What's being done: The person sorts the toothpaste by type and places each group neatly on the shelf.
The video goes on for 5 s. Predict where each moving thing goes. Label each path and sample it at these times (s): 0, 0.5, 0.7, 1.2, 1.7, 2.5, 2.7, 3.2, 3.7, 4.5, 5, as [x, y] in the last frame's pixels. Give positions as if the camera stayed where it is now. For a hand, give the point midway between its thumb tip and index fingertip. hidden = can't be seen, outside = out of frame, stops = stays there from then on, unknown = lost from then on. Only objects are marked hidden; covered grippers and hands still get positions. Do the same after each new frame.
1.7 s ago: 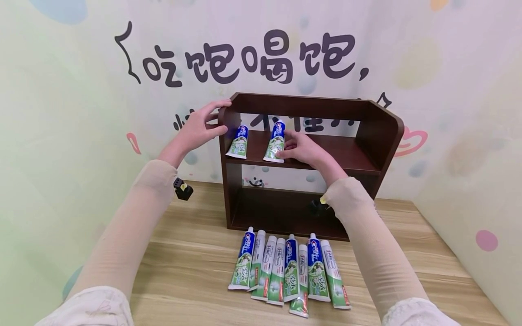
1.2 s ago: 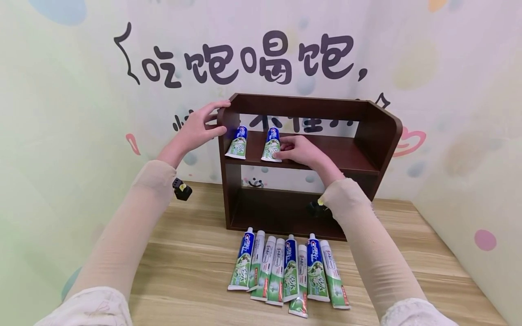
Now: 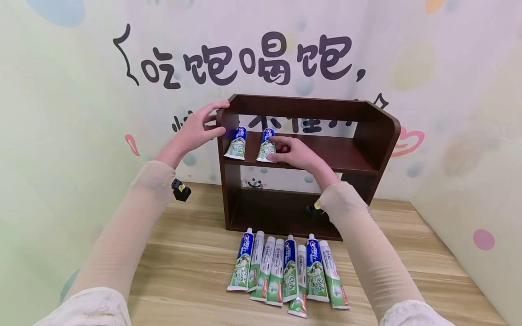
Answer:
right hand: [268, 148] [268, 148] [268, 148] [267, 148] [268, 146] [277, 126] [281, 121] [291, 122] [299, 138] [300, 190] [302, 216]

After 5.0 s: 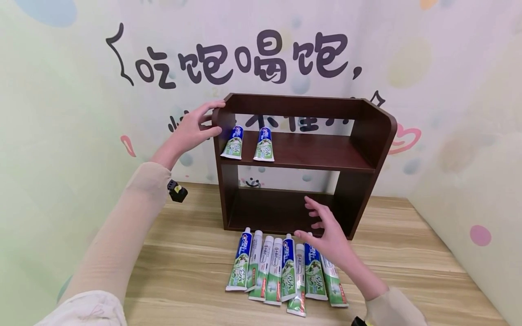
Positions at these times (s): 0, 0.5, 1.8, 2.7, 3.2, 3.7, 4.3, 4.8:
right hand: [299, 215] [307, 231] [309, 262] [309, 261] [310, 261] [313, 265] stops

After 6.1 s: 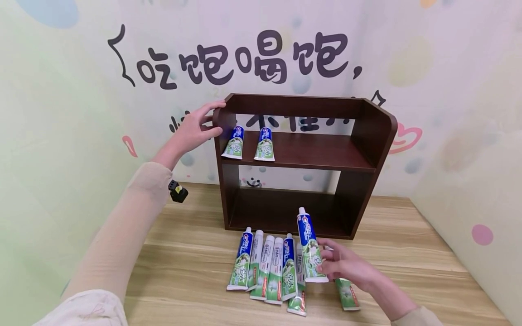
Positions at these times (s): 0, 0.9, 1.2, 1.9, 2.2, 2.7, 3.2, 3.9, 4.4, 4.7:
blue and green toothpaste tube: [310, 247] [315, 224] [315, 217] [315, 194] [314, 182] [311, 161] [308, 142] [299, 133] stops
right hand: [314, 254] [319, 232] [319, 226] [319, 204] [318, 191] [314, 170] [310, 151] [302, 141] stops

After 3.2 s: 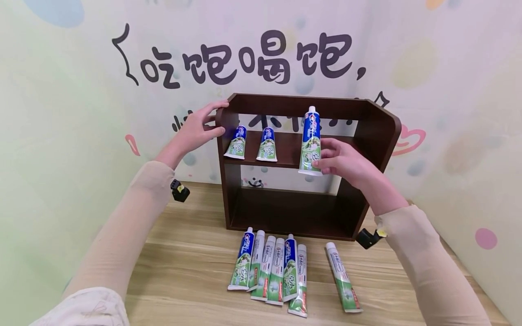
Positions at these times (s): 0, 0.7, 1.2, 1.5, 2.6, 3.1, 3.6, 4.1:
blue and green toothpaste tube: [311, 142] [302, 133] [300, 134] [300, 135] [298, 143] stops
right hand: [313, 151] [305, 141] [303, 142] [302, 144] [301, 148] stops

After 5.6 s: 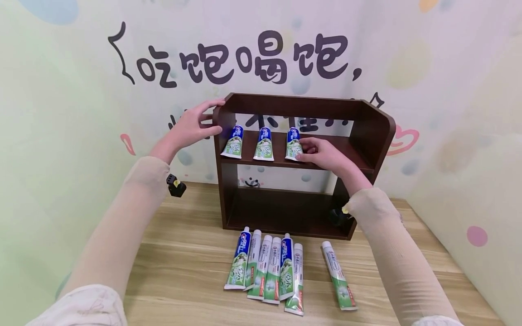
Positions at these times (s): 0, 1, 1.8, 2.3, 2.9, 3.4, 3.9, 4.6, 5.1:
right hand: [297, 149] [297, 148] [298, 144] [300, 173] [296, 196] [292, 212] [290, 223] [286, 238] [285, 248]

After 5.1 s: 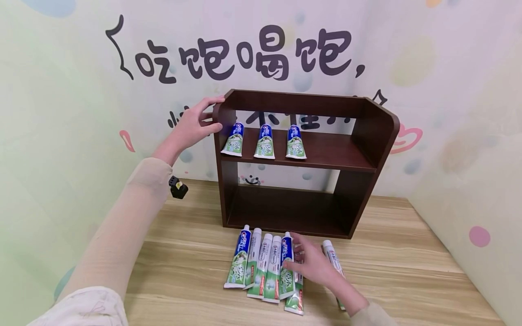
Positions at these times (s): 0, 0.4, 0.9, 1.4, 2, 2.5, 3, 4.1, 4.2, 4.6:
blue and green toothpaste tube: [286, 266] [287, 266] [284, 263] [282, 263] [283, 263] [284, 261] [284, 268] [284, 260] [285, 257] [291, 246]
right hand: [285, 247] [285, 254] [280, 264] [281, 265] [284, 264] [287, 260] [289, 275] [289, 273] [290, 270] [293, 257]

